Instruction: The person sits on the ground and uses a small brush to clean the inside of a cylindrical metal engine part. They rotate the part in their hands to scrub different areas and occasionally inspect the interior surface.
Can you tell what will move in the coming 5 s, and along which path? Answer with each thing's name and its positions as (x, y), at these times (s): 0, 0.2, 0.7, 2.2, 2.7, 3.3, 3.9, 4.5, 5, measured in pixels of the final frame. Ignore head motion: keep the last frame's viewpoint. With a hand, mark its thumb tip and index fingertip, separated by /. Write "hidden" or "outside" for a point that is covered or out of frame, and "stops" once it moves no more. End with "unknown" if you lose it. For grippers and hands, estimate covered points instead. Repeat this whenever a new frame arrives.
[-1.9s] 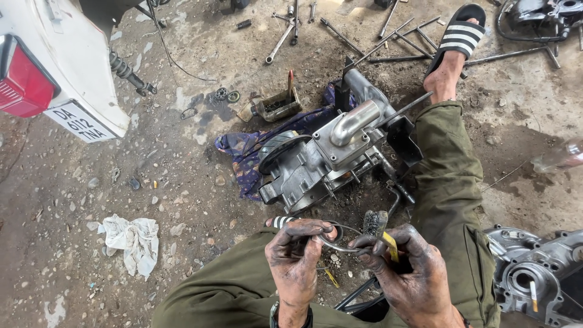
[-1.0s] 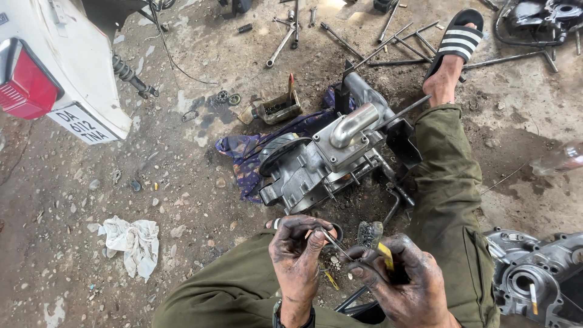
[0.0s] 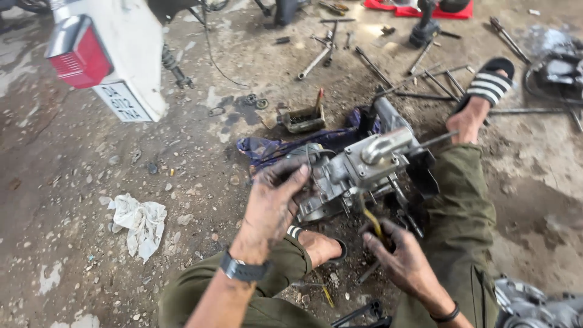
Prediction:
thin metal snap ring: (308, 171) (305, 130) (388, 97) (415, 99) (411, 111) (408, 110) (405, 103) (431, 98) (424, 97)
yellow-handled wire brush: (373, 220) (362, 234) (375, 229) (498, 150) (496, 150) (494, 159) (493, 143) (495, 144) (496, 147)
left hand: (307, 178)/(314, 164) (296, 133)/(308, 122) (377, 90)/(387, 87) (392, 92)/(395, 89) (388, 93)/(388, 85) (389, 89)/(396, 74) (386, 91)/(387, 72) (388, 103)/(388, 107) (375, 92)/(399, 75)
right hand: (366, 239)/(362, 235) (363, 251)/(362, 247) (375, 240)/(377, 239) (444, 108)/(454, 118) (431, 94)/(445, 112) (459, 109)/(465, 103) (427, 122)/(432, 128) (446, 121)/(449, 130) (442, 128)/(445, 136)

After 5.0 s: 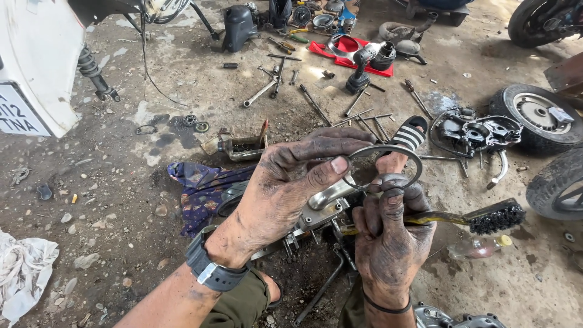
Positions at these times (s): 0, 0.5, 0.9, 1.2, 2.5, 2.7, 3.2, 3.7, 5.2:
thin metal snap ring: (383, 168) (387, 170) (366, 173) (351, 194) (365, 186) (357, 186) (296, 250) (264, 266) (259, 286)
yellow-handled wire brush: (439, 218) (441, 218) (435, 236) (418, 276) (447, 262) (420, 236) (371, 262) (295, 265) (269, 291)
left hand: (344, 165)/(365, 149) (346, 167)/(341, 174) (345, 165)/(336, 145) (341, 162)/(318, 171) (358, 218)/(370, 146) (358, 222)/(370, 149) (252, 228)/(315, 214) (237, 255)/(272, 231) (221, 285)/(268, 248)
right hand: (393, 193)/(395, 201) (394, 191)/(394, 201) (381, 201)/(382, 197) (360, 222)/(368, 233) (389, 224)/(388, 209) (374, 216)/(366, 219) (324, 251)/(313, 235) (307, 285)/(304, 258) (281, 306)/(271, 287)

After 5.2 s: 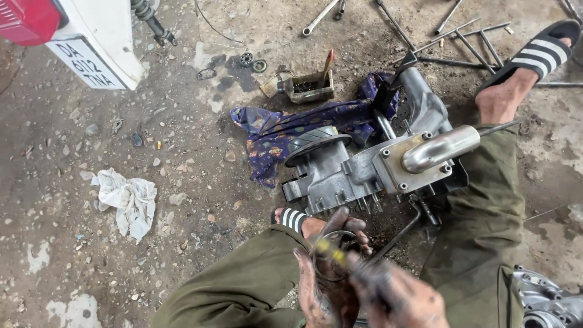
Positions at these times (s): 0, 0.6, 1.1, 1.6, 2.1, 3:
thin metal snap ring: (337, 256) (343, 259) (344, 260) (346, 263) (346, 271) (334, 273)
yellow-handled wire brush: (349, 263) (349, 264) (354, 257) (346, 273) (364, 262) (356, 280)
left hand: (296, 251)/(347, 214) (300, 253)/(350, 218) (298, 257)/(351, 221) (302, 260)/(352, 222) (315, 265)/(343, 222) (305, 275)/(311, 221)
right hand: (364, 280)/(352, 260) (361, 280)/(357, 254) (358, 282)/(352, 266) (365, 288)/(364, 277) (376, 279)/(372, 261) (357, 298)/(355, 282)

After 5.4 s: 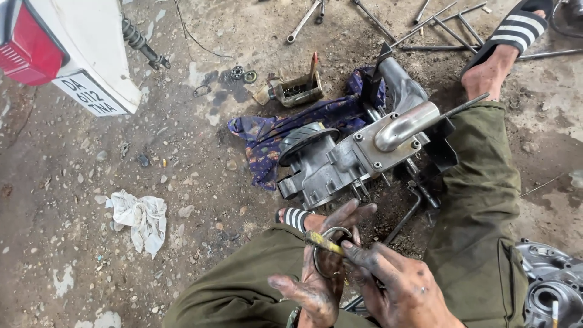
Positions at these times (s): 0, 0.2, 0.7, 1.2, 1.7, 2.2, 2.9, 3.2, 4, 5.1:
thin metal snap ring: (333, 252) (333, 252) (326, 253) (323, 253) (321, 252) (323, 252) (327, 255) (320, 254) (323, 246) (318, 254)
yellow-handled wire brush: (340, 251) (345, 251) (345, 236) (347, 243) (333, 267) (341, 253) (344, 257) (337, 267) (365, 222) (338, 248)
left hand: (267, 236)/(338, 205) (273, 291)/(344, 204) (273, 272)/(337, 199) (268, 258)/(339, 201) (266, 269)/(328, 203) (265, 276)/(334, 209) (254, 269)/(350, 208) (261, 248)/(338, 210) (291, 240)/(320, 217) (257, 263)/(325, 233)
right hand: (355, 280)/(342, 255) (363, 277)/(346, 250) (356, 264)/(347, 248) (363, 261)/(353, 248) (353, 274)/(341, 260) (359, 278)/(338, 258) (371, 285)/(347, 262) (366, 284)/(359, 275) (341, 238)/(342, 229) (355, 285)/(338, 250)

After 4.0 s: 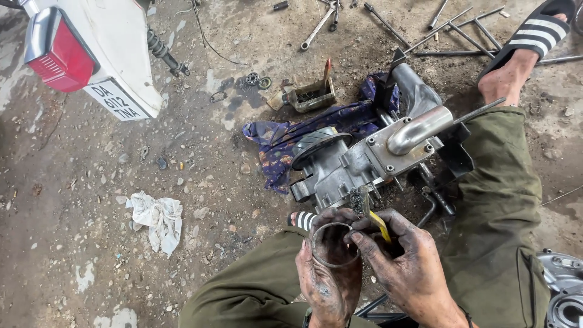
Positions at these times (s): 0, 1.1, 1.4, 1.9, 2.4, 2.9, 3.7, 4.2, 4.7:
thin metal snap ring: (336, 245) (331, 252) (334, 254) (330, 255) (328, 249) (336, 244) (332, 253) (338, 256) (363, 252)
yellow-handled wire brush: (378, 222) (350, 248) (344, 270) (345, 274) (364, 247) (384, 224) (352, 261) (383, 248) (412, 233)
left hand: (306, 238)/(334, 216) (272, 259)/(339, 232) (274, 257)/(332, 225) (270, 274)/(338, 230) (278, 257)/(330, 227) (287, 251)/(327, 205) (294, 277)/(347, 215) (315, 295)/(345, 215) (344, 229)/(347, 221)
right hand: (354, 238)/(356, 229) (368, 285)/(351, 250) (365, 284)/(352, 250) (362, 291)/(346, 256) (368, 264)/(358, 247) (358, 245)/(373, 243) (357, 276)/(351, 257) (395, 264)/(385, 259) (405, 245)/(396, 236)

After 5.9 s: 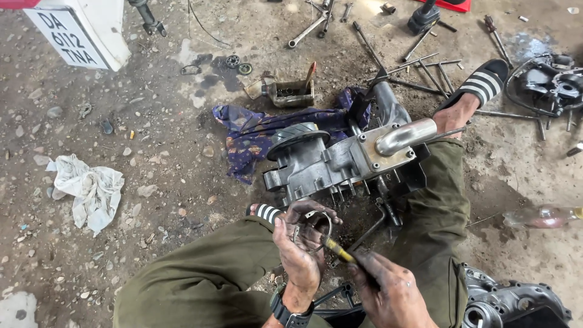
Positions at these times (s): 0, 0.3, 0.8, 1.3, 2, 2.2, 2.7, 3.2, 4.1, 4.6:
thin metal snap ring: (312, 232) (309, 233) (307, 233) (312, 233) (327, 239) (311, 243) (308, 248) (310, 251) (332, 260) (327, 259)
yellow-handled wire brush: (345, 255) (355, 249) (347, 261) (370, 241) (350, 254) (340, 268) (352, 261) (345, 281) (328, 282) (337, 260)
left hand: (279, 221)/(318, 208) (273, 219)/(313, 208) (274, 210)/(314, 213) (292, 220)/(306, 212) (289, 223)/(327, 216) (270, 221)/(321, 218) (273, 226)/(312, 233) (272, 230)/(313, 233) (275, 283)/(322, 215) (270, 285)/(318, 216)
right hand: (356, 266)/(353, 255) (360, 273)/(350, 258) (359, 276)/(354, 257) (370, 251)/(367, 243) (337, 273)/(344, 262) (357, 282)/(349, 266) (364, 292)/(360, 283) (362, 297)/(356, 285) (345, 286)/(341, 285) (339, 287)/(340, 283)

